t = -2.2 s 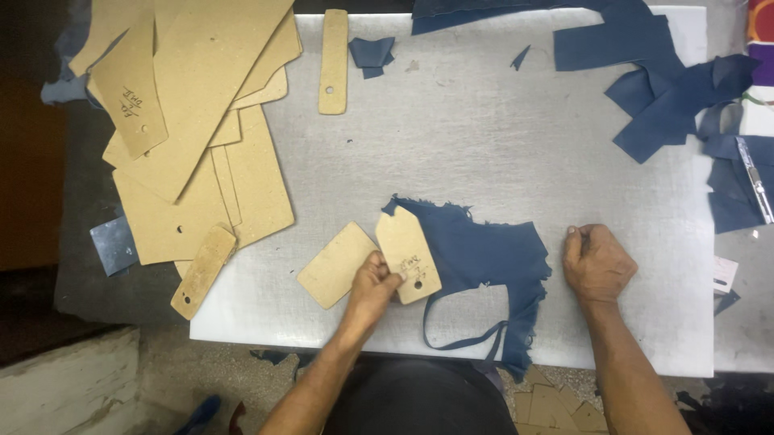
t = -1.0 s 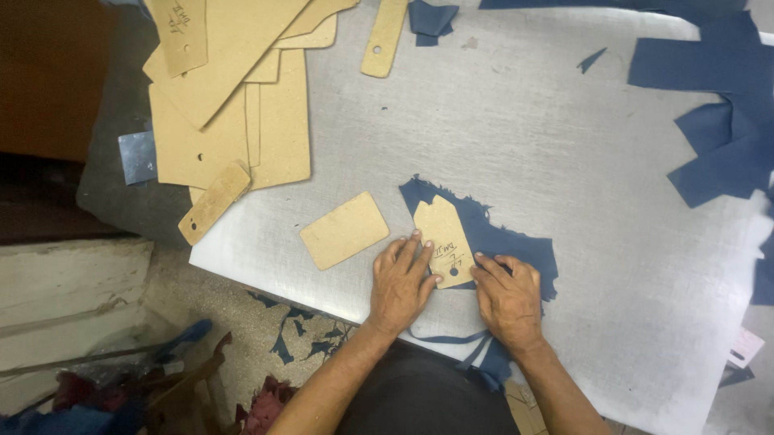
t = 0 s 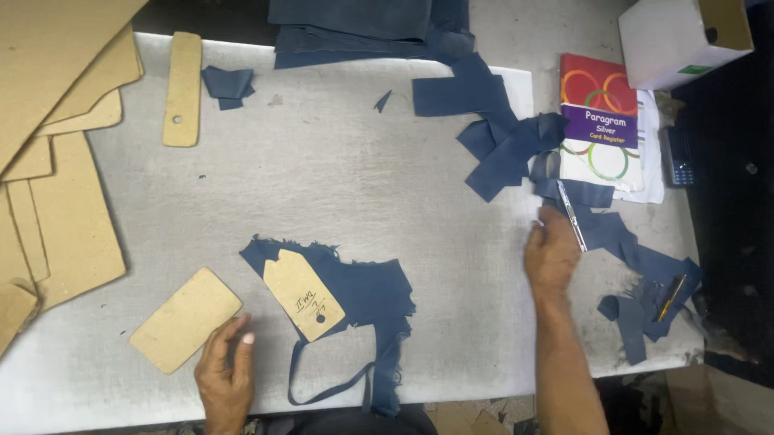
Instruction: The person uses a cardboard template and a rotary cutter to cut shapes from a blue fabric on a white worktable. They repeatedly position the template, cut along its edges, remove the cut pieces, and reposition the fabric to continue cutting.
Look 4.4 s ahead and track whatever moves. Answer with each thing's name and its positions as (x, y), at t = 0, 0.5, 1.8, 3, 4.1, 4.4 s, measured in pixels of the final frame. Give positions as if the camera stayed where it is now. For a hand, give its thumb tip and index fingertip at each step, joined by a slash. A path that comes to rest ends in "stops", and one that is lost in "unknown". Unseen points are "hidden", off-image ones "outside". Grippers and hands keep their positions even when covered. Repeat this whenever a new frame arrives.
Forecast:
notched tag-shaped cardboard template with handwriting: (304, 295) (304, 295) (313, 289) (318, 287) (317, 294) (315, 293)
slim silver cutting knife: (571, 215) hidden (298, 257) (314, 252) (382, 347) (431, 357)
left hand: (250, 338)/(246, 318) (232, 329)/(234, 311) (336, 313)/(300, 270) (334, 316)/(305, 267) (328, 318)/(297, 258) (329, 316)/(309, 260)

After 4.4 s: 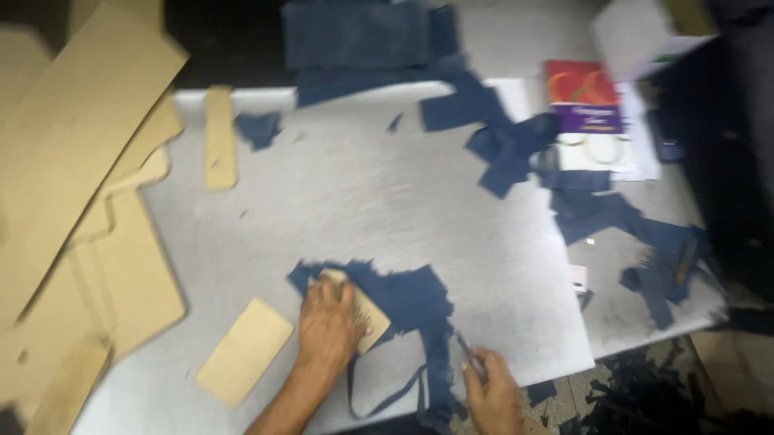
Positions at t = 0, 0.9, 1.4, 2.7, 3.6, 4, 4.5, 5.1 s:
slim silver cutting knife: (473, 358) (393, 368) (380, 367) (419, 357) (341, 247) (341, 246) (347, 244) (344, 265)
left hand: (372, 329)/(346, 279) (350, 336)/(384, 321) (345, 335)/(387, 331) (347, 326)/(376, 309) (365, 346)/(354, 300) (369, 347)/(356, 300) (368, 348)/(360, 299) (363, 331)/(354, 292)
right hand: (466, 368)/(470, 353) (384, 374)/(402, 360) (371, 370)/(385, 358) (425, 375)/(420, 357) (350, 258)/(332, 261) (353, 259)/(334, 265) (361, 255)/(336, 266) (360, 265)/(348, 260)

